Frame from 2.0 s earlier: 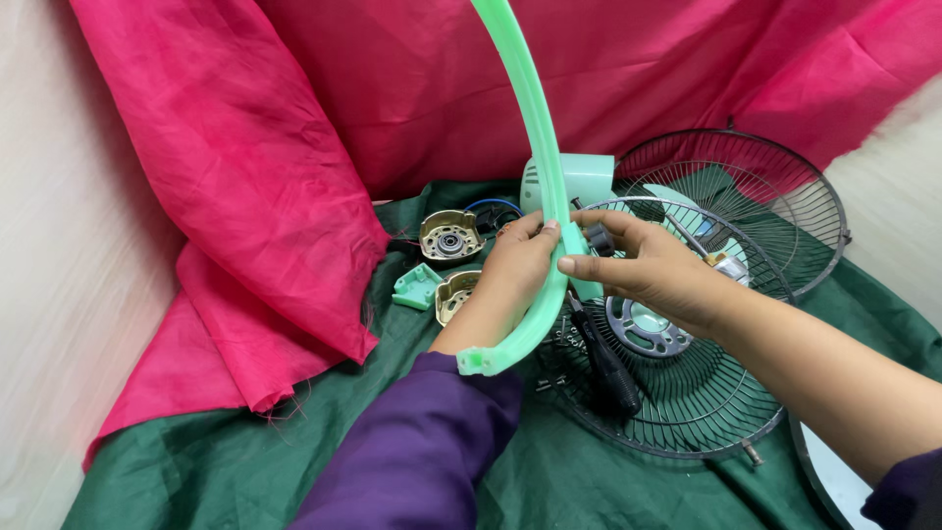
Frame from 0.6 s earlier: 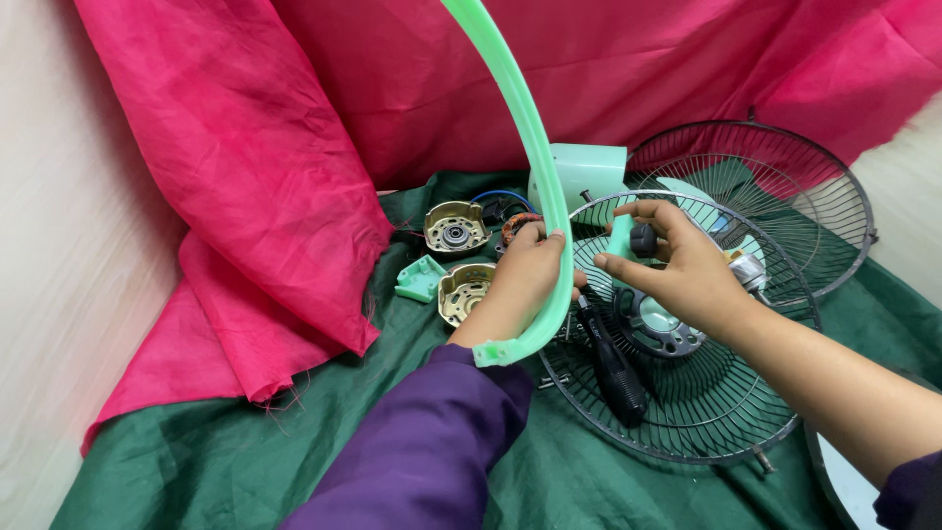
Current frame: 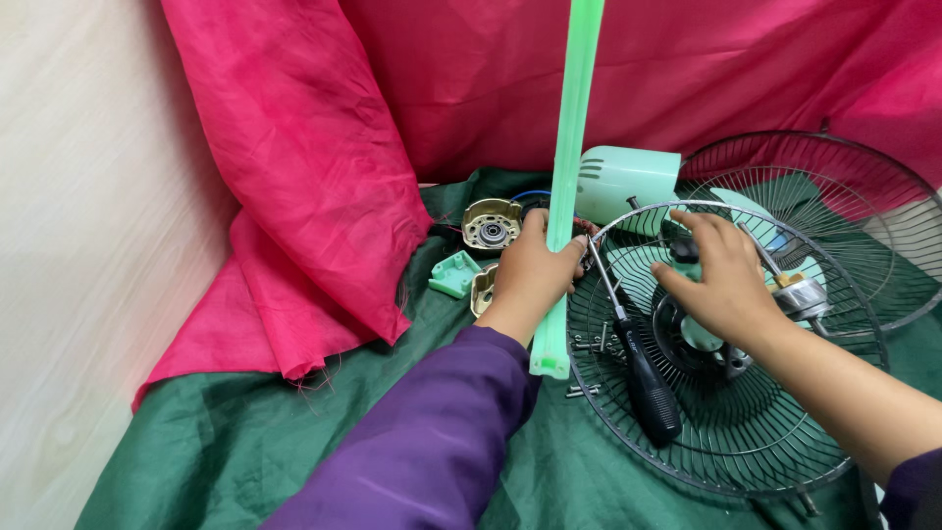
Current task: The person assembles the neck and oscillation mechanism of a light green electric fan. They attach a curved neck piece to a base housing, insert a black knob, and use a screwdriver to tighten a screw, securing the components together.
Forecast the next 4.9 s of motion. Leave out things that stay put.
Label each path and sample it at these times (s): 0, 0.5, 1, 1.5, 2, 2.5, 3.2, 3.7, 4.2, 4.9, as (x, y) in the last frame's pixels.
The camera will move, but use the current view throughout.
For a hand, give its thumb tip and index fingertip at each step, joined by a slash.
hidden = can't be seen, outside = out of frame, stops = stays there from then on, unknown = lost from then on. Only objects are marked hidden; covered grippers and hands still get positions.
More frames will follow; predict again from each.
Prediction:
curved green fan neck piece: (565, 169) (584, 168) (594, 183) (647, 172) (641, 180) (605, 164) (595, 159) (594, 163) (596, 171) (614, 182)
green clamp half with black knob: (684, 261) (688, 272) (692, 287) stops
green clamp half with screw holes: (455, 274) (455, 274) (455, 274) (455, 272) (462, 224) (563, 201) (581, 180) (578, 177) (587, 191) (611, 212)
left hand: (582, 240)/(569, 225) (575, 202)/(577, 192) (562, 210)/(554, 204) (464, 287)/(423, 258) (454, 202)/(444, 197) (530, 176)/(538, 161) (614, 173)/(580, 140) (606, 156)/(577, 131) (622, 141)/(606, 161) (613, 160)/(574, 160)
right hand: (657, 269)/(676, 211) (602, 220)/(579, 226) (622, 242)/(599, 244) (646, 228)/(622, 221) (643, 234)/(618, 231) (623, 219)/(601, 192) (620, 233)/(606, 181) (641, 237)/(615, 202) (682, 248)/(616, 212) (709, 201)/(649, 193)

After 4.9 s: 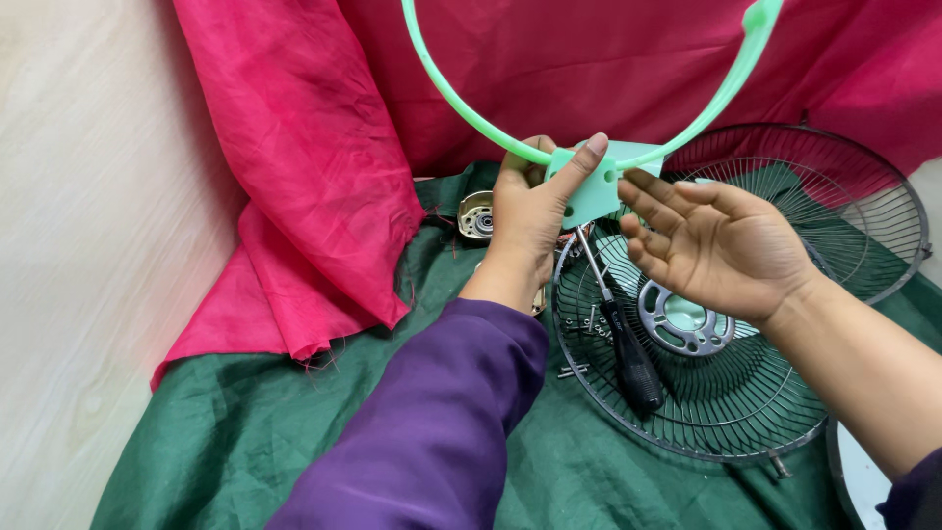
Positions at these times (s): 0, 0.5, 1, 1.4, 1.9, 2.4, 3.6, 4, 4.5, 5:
curved green fan neck piece: (596, 165) (582, 155) (582, 159) (590, 158) (579, 155) (616, 155) (594, 189) (562, 197) (504, 187) (547, 169)
green clamp half with black knob: (671, 257) (671, 257) (671, 257) (671, 257) (671, 257) (671, 257) (671, 257) (671, 257) (677, 239) (612, 205)
green clamp half with screw holes: (586, 185) (597, 175) (623, 173) (642, 163) (647, 141) (662, 168) (636, 230) (601, 234) hidden hidden
left hand: (594, 144)/(560, 146) (618, 140)/(566, 143) (626, 142)/(570, 149) (580, 114)/(561, 142) (613, 136)/(574, 121) (610, 136)/(557, 108) (601, 138)/(631, 165) (565, 174)/(570, 171) (538, 205)/(519, 181) (575, 176)/(575, 153)
right hand: (685, 182)/(631, 177) (596, 208)/(652, 145) (607, 206)/(668, 137) (628, 193)/(681, 124) (644, 170)/(664, 111) (658, 161)/(645, 131) (591, 240)/(606, 181) (591, 281)/(609, 195) (675, 264)/(678, 202) (634, 230)/(627, 155)

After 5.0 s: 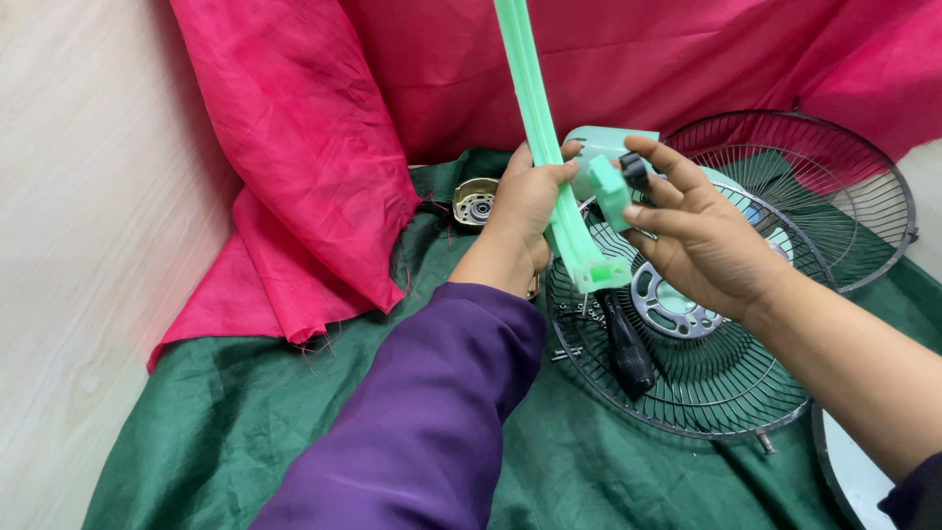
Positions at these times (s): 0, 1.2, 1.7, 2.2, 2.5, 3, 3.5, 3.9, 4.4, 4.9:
curved green fan neck piece: (546, 155) (570, 139) (578, 146) (574, 138) (572, 138) (559, 140) (561, 145) (573, 148) stops
green clamp half with black knob: (615, 185) (601, 170) (605, 180) (615, 181) (615, 180) (621, 188) (622, 178) (630, 186) stops
left hand: (575, 162)/(574, 139) (584, 119)/(589, 95) (571, 107)/(601, 112) (573, 95)/(600, 113) (576, 86)/(598, 108) (650, 148)/(562, 128) (651, 170)/(567, 130) (661, 185)/(582, 129) (655, 196)/(581, 135) (652, 200)/(577, 138)
right hand: (634, 215)/(628, 140) (603, 228)/(613, 154) (597, 241)/(617, 167) (633, 219)/(622, 150) (643, 203)/(621, 150) (658, 165)/(616, 177) (649, 189)/(637, 129) (677, 148)/(650, 161) (658, 158)/(624, 165) (681, 183)/(646, 148)

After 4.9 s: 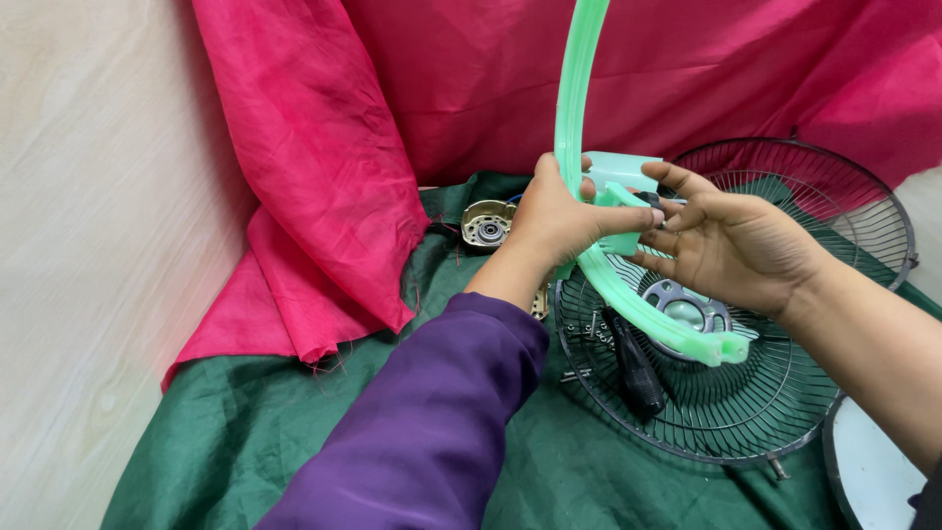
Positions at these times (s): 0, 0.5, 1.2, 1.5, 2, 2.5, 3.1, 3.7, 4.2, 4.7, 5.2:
curved green fan neck piece: (568, 174) (579, 165) (584, 167) (583, 167) (580, 170) (571, 164) (581, 167) (604, 166) (616, 164) stops
green clamp half with black knob: (624, 211) (630, 209) (633, 212) (635, 212) (631, 216) (623, 224) (615, 203) (638, 206) (654, 205) stops
left hand: (650, 222)/(577, 161) (657, 223)/(580, 157) (661, 226)/(583, 162) (663, 221)/(587, 162) (659, 224)/(588, 162) (577, 141)/(590, 156) (585, 140)/(606, 152) (608, 140)/(628, 152) (619, 130)/(636, 132) (619, 128)/(637, 125) (673, 140)/(639, 131)
right hand: (678, 207)/(644, 172) (678, 202)/(643, 200) (675, 219)/(640, 197) (682, 186)/(633, 203) (661, 241)/(631, 162) (624, 270)/(614, 184) (612, 251)/(609, 167) (627, 257)/(616, 186) (643, 250)/(639, 187) (651, 246)/(643, 181) (648, 241)/(639, 182)

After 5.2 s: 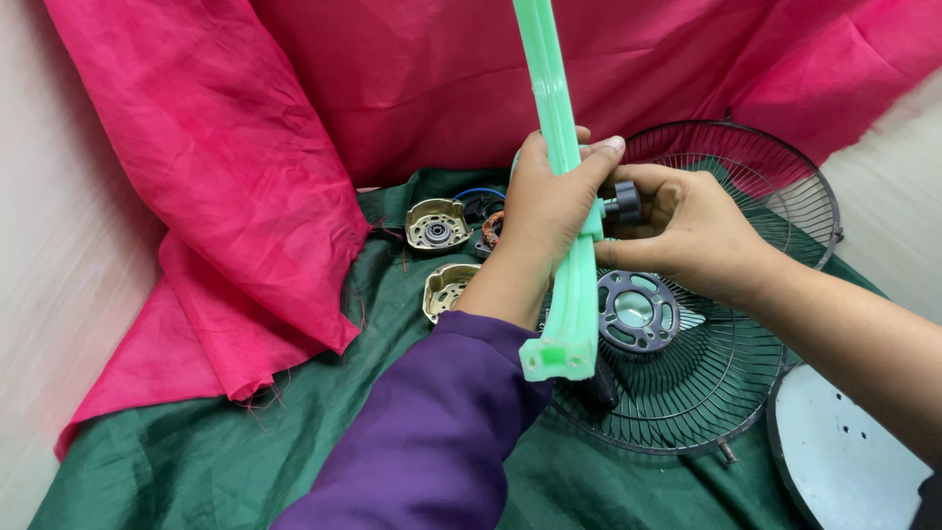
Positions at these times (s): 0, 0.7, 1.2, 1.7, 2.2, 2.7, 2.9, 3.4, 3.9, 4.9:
curved green fan neck piece: (567, 169) (554, 161) (560, 157) (562, 172) (566, 190) (569, 183) (572, 183) (560, 171) (552, 154) (530, 163)
green clamp half with black knob: (603, 211) (598, 202) (598, 199) (594, 219) (592, 217) (591, 218) (595, 216) (609, 225) (602, 194) (609, 187)
green clamp half with screw holes: hidden hidden hidden hidden hidden hidden hidden (580, 185) (591, 218) (591, 202)
left hand: (613, 143)/(581, 134) (614, 126)/(561, 104) (611, 101)/(572, 99) (622, 144)/(577, 151) (601, 260)/(576, 230) (610, 256)/(555, 196) (608, 255)/(553, 192) (654, 159)/(598, 187) (582, 110)/(566, 157) (577, 117)/(549, 185)
right hand: (595, 250)/(583, 188) (580, 249)/(572, 167) (580, 251)/(572, 163) (579, 266)/(578, 189) (585, 266)/(583, 181) (631, 224)/(596, 183) (622, 218)/(599, 218) (624, 206)/(594, 203) (608, 191)/(589, 169) (599, 207)/(576, 205)

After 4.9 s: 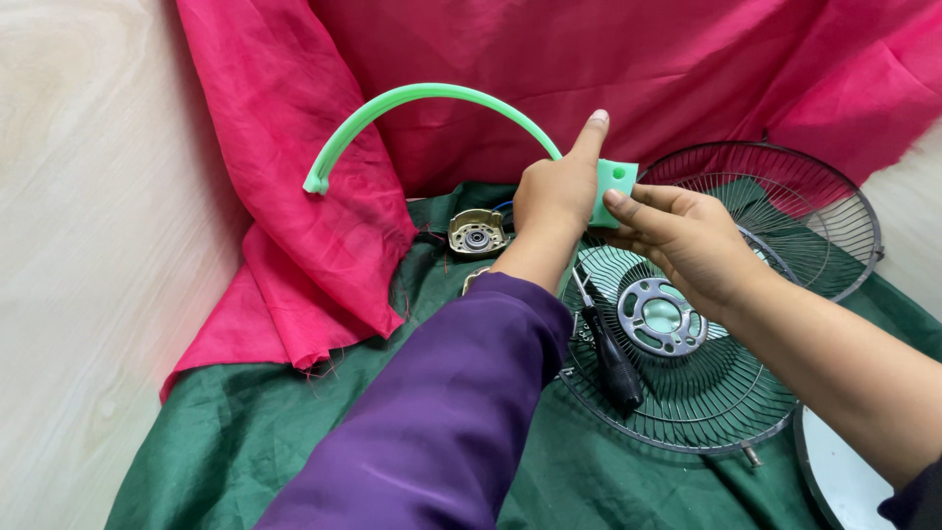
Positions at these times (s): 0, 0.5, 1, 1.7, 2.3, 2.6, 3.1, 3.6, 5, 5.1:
curved green fan neck piece: (558, 158) (497, 188) (503, 225) (512, 229) (503, 220) (491, 213) (471, 205) (497, 201) (505, 194) (506, 193)
green clamp half with black knob: (630, 180) (544, 216) (542, 252) (554, 260) (551, 244) (542, 236) (528, 217) (544, 209) (555, 199) (556, 198)
green clamp half with screw holes: (612, 193) (535, 228) (537, 259) (547, 269) (542, 253) (532, 243) (515, 229) (513, 206) (520, 199) (521, 198)
black-handled screwdriver: (603, 343) (603, 343) (603, 343) (603, 343) (625, 381) (615, 362) stops
small metal screw: hidden hidden hidden hidden hidden (557, 262) (542, 223) hidden hidden hidden
left hand: (601, 115)/(575, 180) (534, 165)/(512, 191) (531, 209)/(514, 226) (549, 224)/(531, 229) (547, 215)/(522, 221) (535, 209)/(509, 209) (501, 183)/(489, 199) (531, 177)/(515, 194) (537, 167)/(518, 184) (539, 168)/(522, 186)
right hand: (618, 196)/(598, 195) (570, 369)/(549, 325) (593, 333)/(587, 319) (577, 334)/(564, 312) (578, 331)/(581, 321) (566, 261)/(575, 254) (560, 234)/(545, 216) (551, 230)/(550, 218) (560, 219)/(564, 204) (559, 217)/(569, 207)

